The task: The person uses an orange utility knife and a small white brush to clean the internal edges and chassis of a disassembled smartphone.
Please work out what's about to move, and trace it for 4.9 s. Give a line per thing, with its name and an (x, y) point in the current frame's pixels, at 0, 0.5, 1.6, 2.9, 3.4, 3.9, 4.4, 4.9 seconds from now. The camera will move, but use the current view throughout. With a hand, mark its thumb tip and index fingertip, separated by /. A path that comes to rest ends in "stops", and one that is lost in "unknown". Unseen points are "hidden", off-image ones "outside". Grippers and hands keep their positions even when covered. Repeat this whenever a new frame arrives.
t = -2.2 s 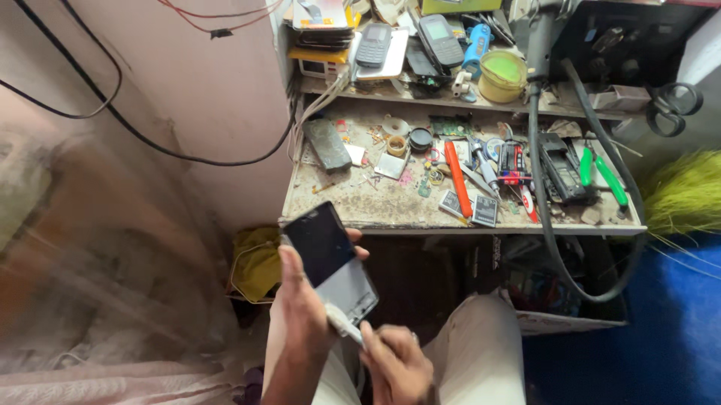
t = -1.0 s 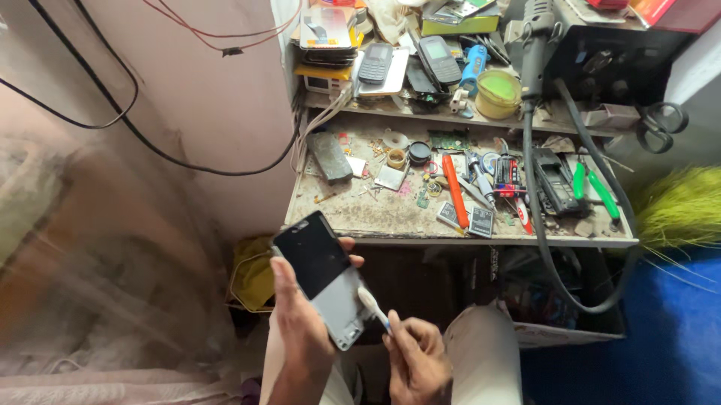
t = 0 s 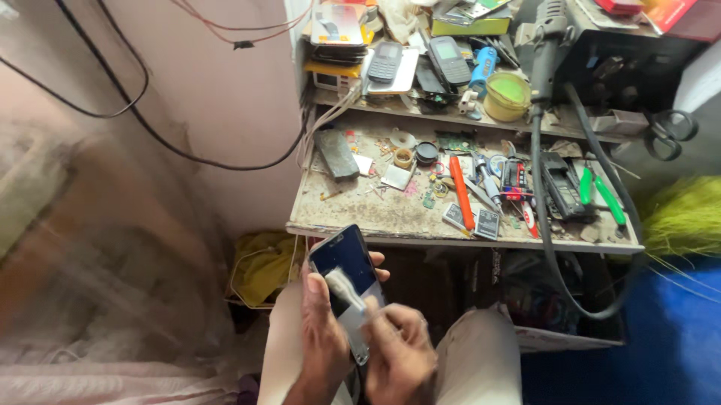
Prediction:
disassembled smartphone chassis: (349, 286) (340, 289) (339, 286) (320, 268) (316, 267) (295, 275) (313, 275) (325, 280)
small white brush: (354, 297) (341, 295) (334, 300) (349, 354) (345, 347) (379, 329) (399, 309) (379, 313)
left hand: (305, 280)/(340, 247) (301, 287)/(335, 251) (294, 281)/(335, 252) (263, 251)/(323, 225) (257, 250)/(314, 221) (238, 260)/(293, 230) (258, 276)/(312, 233) (282, 288)/(309, 237)
right hand: (378, 316)/(376, 289) (371, 310)/(367, 284) (354, 337)/(353, 316) (383, 354)/(387, 346) (375, 348)/(376, 331) (397, 344)/(395, 321) (387, 332)/(386, 310) (364, 332)/(365, 320)

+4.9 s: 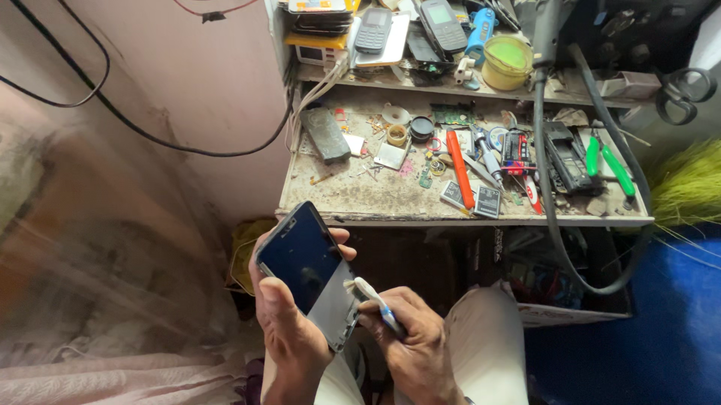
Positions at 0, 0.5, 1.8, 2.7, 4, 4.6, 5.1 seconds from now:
disassembled smartphone chassis: (312, 275) (309, 275) (327, 277) (318, 282) (290, 268) (314, 282) (298, 267)
small white brush: (379, 303) (394, 305) (362, 255) (350, 250) (376, 299) (372, 309) (404, 339)
left hand: (259, 288)/(295, 226) (253, 287)/(293, 227) (265, 265)/(322, 230) (260, 280)/(307, 236) (225, 257)/(287, 218) (262, 281)/(301, 232) (233, 262)/(292, 218)
right hand: (363, 323)/(363, 311) (363, 317)/(373, 300) (385, 291)/(380, 258) (354, 294)/(349, 273) (386, 325)/(388, 309) (377, 316)/(377, 299) (408, 346)/(411, 337)

